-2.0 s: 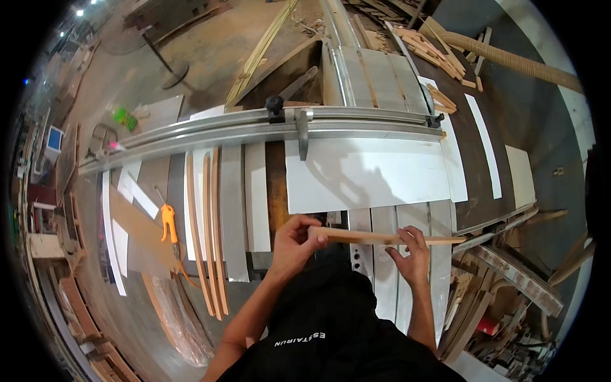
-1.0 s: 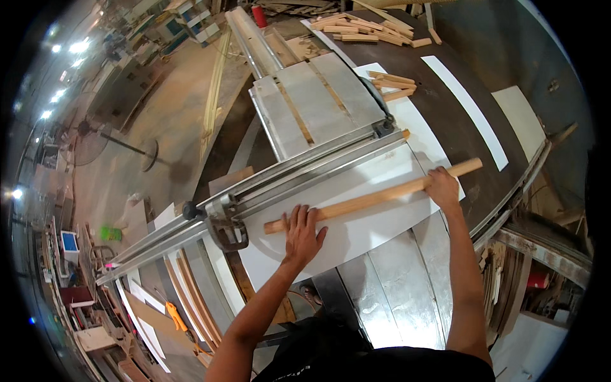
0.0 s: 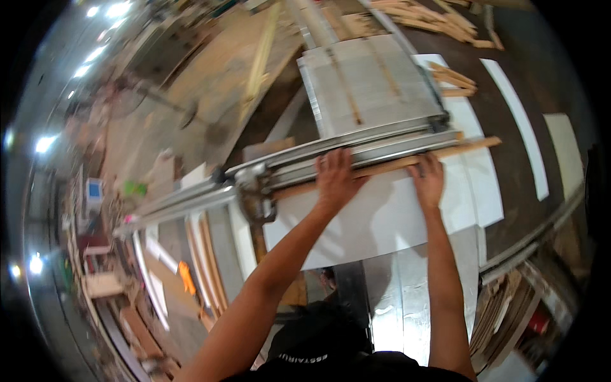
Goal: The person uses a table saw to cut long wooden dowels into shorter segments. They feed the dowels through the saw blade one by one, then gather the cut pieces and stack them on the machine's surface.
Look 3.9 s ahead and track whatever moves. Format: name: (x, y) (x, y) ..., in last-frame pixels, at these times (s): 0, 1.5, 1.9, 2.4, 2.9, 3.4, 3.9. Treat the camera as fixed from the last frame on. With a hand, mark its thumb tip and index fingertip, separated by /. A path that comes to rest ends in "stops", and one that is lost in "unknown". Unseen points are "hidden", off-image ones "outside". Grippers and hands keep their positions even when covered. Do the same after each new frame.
short wooden dowel: (382, 168) (396, 162) (398, 161) (398, 159) (403, 157) (400, 156) (392, 157)
sliding saw table with metal fence: (267, 179) (284, 171) (286, 171) (285, 166) (286, 164) (282, 167) (281, 166)
left hand: (367, 178)/(348, 150) (396, 170)/(381, 139) (396, 169)/(382, 138) (393, 166)/(378, 135) stops
right hand: (411, 168)/(419, 158) (434, 154)/(446, 154) (426, 152)/(434, 154) (424, 149)/(438, 149) stops

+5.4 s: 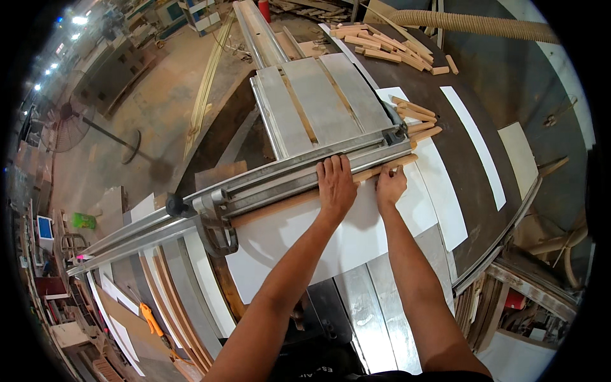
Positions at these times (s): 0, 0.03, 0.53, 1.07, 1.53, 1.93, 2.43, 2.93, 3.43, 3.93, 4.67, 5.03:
short wooden dowel: (320, 192) (320, 192) (321, 195) (317, 195) (357, 239) (326, 314) (166, 322) (169, 324) (176, 330) (180, 332) stops
bunch of short wooden dowels: (174, 312) (174, 312) (174, 312) (174, 312) (174, 312) (174, 312) (174, 312) (174, 312) (174, 312) (174, 312) (192, 327) (193, 330)
sliding saw table with metal fence: (229, 199) (228, 198) (211, 198) (216, 204) (216, 221) stops
left hand: (358, 183)/(344, 158) (358, 183)/(345, 157) (361, 185)/(350, 161) (361, 183)/(352, 156) (346, 250)/(345, 240) (330, 310)/(325, 304) (189, 345)/(181, 334) (201, 343)/(183, 332) (207, 355)/(190, 345) (212, 358)/(194, 347) (220, 362)/(227, 357) (219, 359)/(229, 355)
right hand: (385, 166)/(390, 169) (386, 166)/(392, 169) (392, 170)/(405, 165) (390, 168)/(401, 161) (412, 214)/(422, 205) (417, 232)/(430, 226) (293, 322)/(295, 310) (248, 373)/(253, 360) (259, 374)/(263, 363) (253, 374)/(258, 366) (250, 371)/(252, 367) (250, 373)/(252, 369)

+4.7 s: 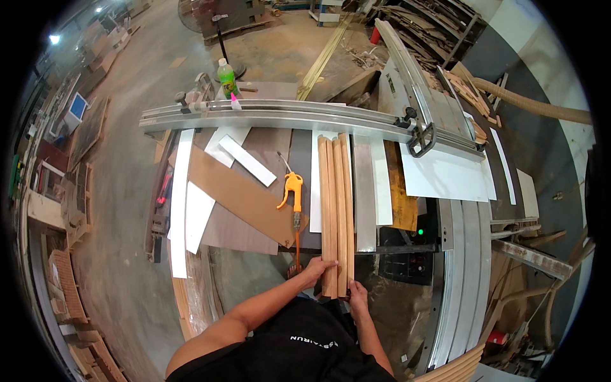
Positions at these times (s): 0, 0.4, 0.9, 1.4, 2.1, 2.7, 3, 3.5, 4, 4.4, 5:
short wooden dowel: (327, 212) (329, 214) (330, 214) (327, 213) (328, 218) (332, 216) (331, 213) (329, 216) (321, 238) (321, 243) (362, 316)
bunch of short wooden dowels: (340, 212) (340, 215) (339, 215) (336, 215) (335, 220) (340, 217) (338, 213) (335, 216) (331, 239) (331, 243) (375, 316)
left hand: (337, 261)/(335, 261) (336, 259)/(336, 260) (335, 252)/(340, 255) (333, 252)/(339, 257) (298, 265)/(295, 275) (323, 160)/(322, 157) (335, 143)/(335, 140) (336, 146)/(339, 149) (334, 159)/(332, 160) (337, 156)/(329, 161) (382, 220)/(373, 225)
right hand: (351, 281)/(346, 281) (351, 282)/(349, 281) (358, 283)/(348, 283) (357, 287)/(340, 278) (356, 307)/(342, 298) (359, 302)/(348, 292) (352, 305)/(347, 294) (349, 312)/(346, 304) (341, 318)/(339, 312) (341, 313)/(335, 307) (369, 365)/(363, 358)

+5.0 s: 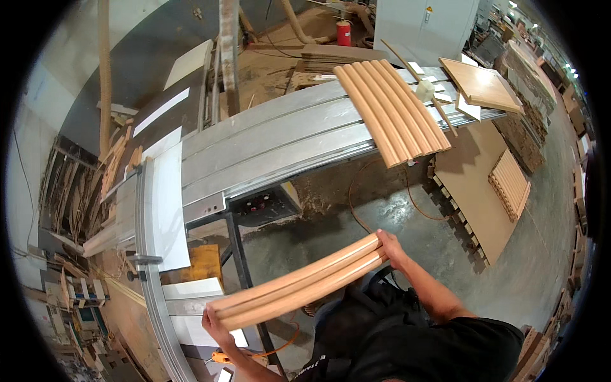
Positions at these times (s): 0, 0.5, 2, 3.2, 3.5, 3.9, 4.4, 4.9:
short wooden dowel: (305, 291) (356, 218) (345, 130) (342, 122) (343, 121) (351, 116) hidden hidden
bunch of short wooden dowels: (301, 282) (355, 213) (358, 140) (348, 137) (347, 138) (340, 135) (340, 135) hidden
left hand: (207, 307)/(217, 309) (275, 168)/(276, 179) (351, 128)/(338, 120) (344, 123)/(337, 114) (347, 124)/(339, 118) (351, 108)/(344, 99) (478, 127)/(483, 153) (541, 312)/(518, 329)
right hand: (381, 231)/(375, 238) (440, 221)/(431, 225) (400, 193)/(390, 190) (400, 181)/(391, 182) (398, 180)/(388, 180) (389, 246)/(383, 249) (341, 303)/(330, 301) (319, 294)/(321, 293)

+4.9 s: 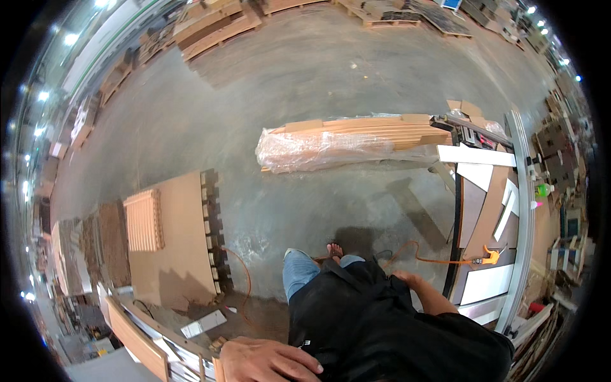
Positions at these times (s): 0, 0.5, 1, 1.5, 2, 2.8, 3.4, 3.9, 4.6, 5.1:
long wooden dowel: hidden hidden hidden hidden hidden (340, 122) (328, 130) (337, 126) (343, 119) (327, 112)
left hand: outside (89, 227)/(91, 244) (114, 146)/(122, 152) (169, 59)/(180, 56) (225, 36)/(237, 44) (265, 137)/(264, 139) (265, 150)/(269, 144) (260, 150)/(265, 144) (257, 154)/(262, 146) (244, 133)/(245, 133)
right hand: (387, 285)/(384, 281) (368, 279)/(364, 276) (326, 293)/(326, 289) (294, 208)/(292, 210) (286, 176)/(285, 176) (293, 136)/(296, 136) (287, 142)/(288, 140) (290, 140)/(292, 138) (290, 133)/(293, 129) (273, 137)/(275, 135)

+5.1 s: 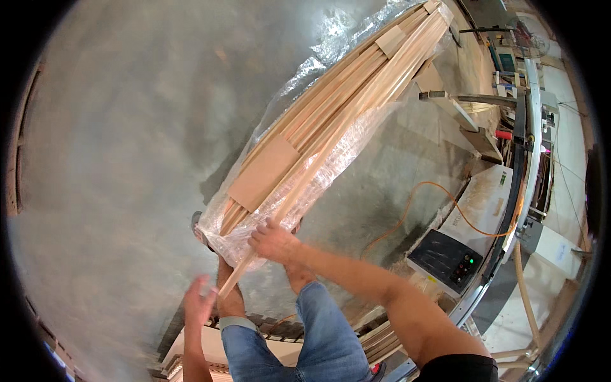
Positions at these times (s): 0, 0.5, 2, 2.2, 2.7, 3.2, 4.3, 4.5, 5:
long wooden dowel: (329, 143) (371, 144) (566, 241) (521, 291) (454, 343) (467, 317) (508, 239) (509, 227) (509, 213)
left hand: (215, 292)/(207, 280) (222, 352)/(204, 349) outside outside outside (474, 335)/(480, 329) (532, 201)/(530, 199) (525, 197)/(522, 194) (513, 208)/(513, 203)
right hand: (258, 251)/(255, 243) (236, 335)/(231, 325) outside outside (467, 345)/(475, 344) (479, 329)/(486, 326) (490, 300)/(490, 305) (484, 296)/(483, 301) (484, 287)/(486, 289)

